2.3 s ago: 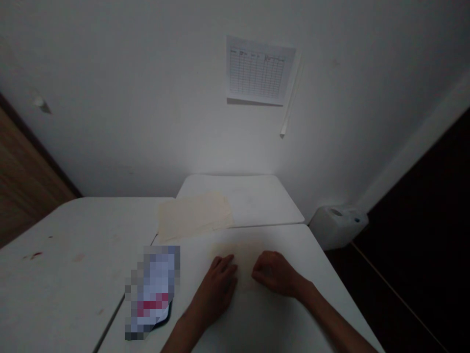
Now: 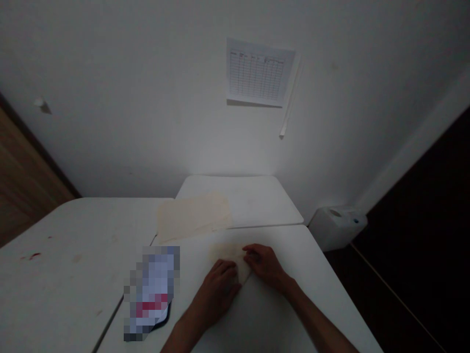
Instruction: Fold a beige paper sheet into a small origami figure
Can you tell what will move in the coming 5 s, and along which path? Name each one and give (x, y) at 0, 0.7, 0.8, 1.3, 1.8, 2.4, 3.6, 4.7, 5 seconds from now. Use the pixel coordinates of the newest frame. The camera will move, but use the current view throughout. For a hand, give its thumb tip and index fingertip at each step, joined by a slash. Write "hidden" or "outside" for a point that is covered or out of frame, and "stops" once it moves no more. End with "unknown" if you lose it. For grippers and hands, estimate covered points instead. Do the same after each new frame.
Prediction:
right hand: (247, 258)/(243, 251) (246, 258)/(242, 249) (247, 258)/(242, 249) (246, 258)/(240, 251) (246, 257)/(240, 250) (246, 280)/(244, 281) (244, 282)/(241, 281) (247, 286)/(245, 288) (246, 286)/(244, 289)

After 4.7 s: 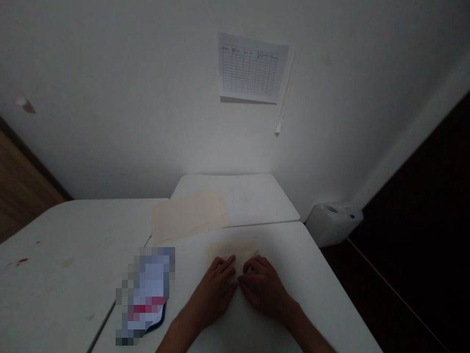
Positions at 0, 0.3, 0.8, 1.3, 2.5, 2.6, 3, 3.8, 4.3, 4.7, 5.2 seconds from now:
left hand: (232, 285)/(239, 280) (231, 285)/(238, 281) (227, 296)/(239, 276) (227, 288)/(238, 276) (227, 289)/(238, 273) (227, 290)/(238, 273) (226, 290)/(238, 270) (232, 287)/(239, 278) stops
right hand: (243, 284)/(241, 287) (243, 285)/(241, 287) (244, 287)/(240, 288) (244, 273)/(239, 255) (246, 267)/(241, 253) (245, 267)/(239, 252) (245, 267)/(238, 251) (243, 262)/(239, 249) stops

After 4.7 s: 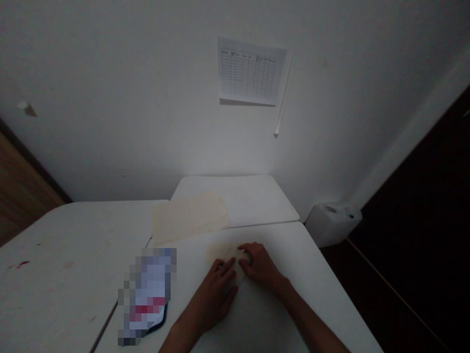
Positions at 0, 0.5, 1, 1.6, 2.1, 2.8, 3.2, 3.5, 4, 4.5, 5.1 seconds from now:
left hand: (232, 288)/(240, 280) (233, 286)/(239, 281) (233, 286)/(238, 283) (233, 286)/(238, 282) (233, 286)/(237, 282) (229, 282)/(238, 281) (225, 272)/(229, 259) (226, 273)/(230, 268) (229, 278)/(231, 262) (214, 278)/(222, 262) (218, 278)/(223, 272)
right hand: (243, 263)/(239, 250) (243, 262)/(240, 250) (251, 289)/(240, 285) (252, 284)/(243, 275) (261, 266)/(255, 258) (249, 274)/(241, 269) (243, 277)/(238, 275) (242, 278)/(237, 274) (241, 280)/(236, 266) stops

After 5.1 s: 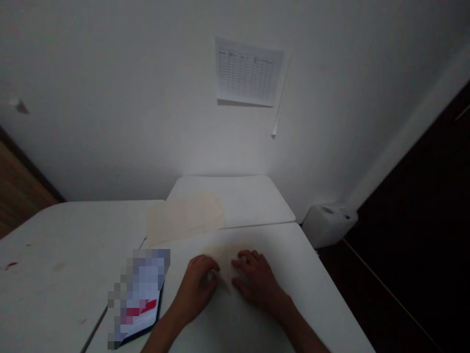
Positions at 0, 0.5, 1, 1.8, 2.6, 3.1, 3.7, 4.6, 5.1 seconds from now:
left hand: (213, 279)/(218, 273) (221, 268)/(220, 259) (224, 267)/(225, 258) (224, 268)/(226, 259) (224, 267)/(226, 258) (222, 269)/(224, 256) (224, 268)/(224, 268) (218, 276)/(220, 267) (211, 303)/(229, 289)
right hand: (236, 281)/(232, 264) (234, 281)/(233, 285) (234, 290)/(233, 292) (232, 292)/(231, 290) (231, 289)/(232, 292) (231, 288)/(232, 290) (231, 291)/(229, 284) stops

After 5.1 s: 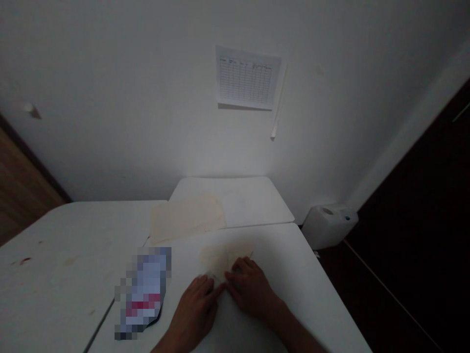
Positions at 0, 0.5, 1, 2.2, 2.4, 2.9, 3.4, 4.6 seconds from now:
left hand: (210, 300)/(228, 287) (204, 286)/(214, 275) (197, 274)/(200, 261) (225, 285)/(229, 274) stops
right hand: (228, 286)/(226, 280) (230, 287)/(227, 280) (230, 286)/(226, 279) (235, 261)/(231, 252) (235, 259)/(231, 251) (235, 258)/(230, 254) (235, 258)/(233, 252) (254, 269)/(246, 261)

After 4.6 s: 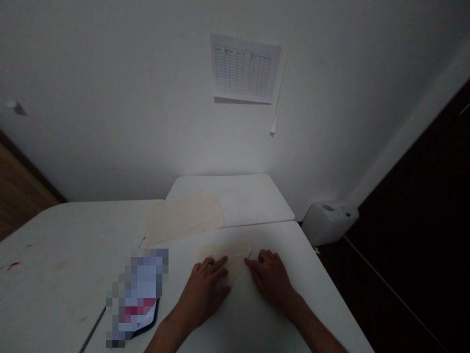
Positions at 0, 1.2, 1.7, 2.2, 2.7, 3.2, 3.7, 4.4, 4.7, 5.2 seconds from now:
left hand: (224, 287)/(229, 277) (221, 282)/(221, 269) (221, 282)/(213, 263) (213, 266)/(213, 264) (214, 258)/(216, 258) (215, 259)/(218, 251) (215, 261)/(219, 248) (214, 262)/(217, 248) (212, 262)/(215, 250) (209, 267)/(214, 266)
right hand: (254, 269)/(245, 261) (235, 274)/(229, 269) (232, 283)/(229, 263) (232, 281)/(236, 250) (237, 256)/(238, 251) (232, 258)/(235, 242) (233, 260)/(235, 240) (236, 258)/(237, 240) (242, 257)/(239, 241) (247, 257)/(240, 259)

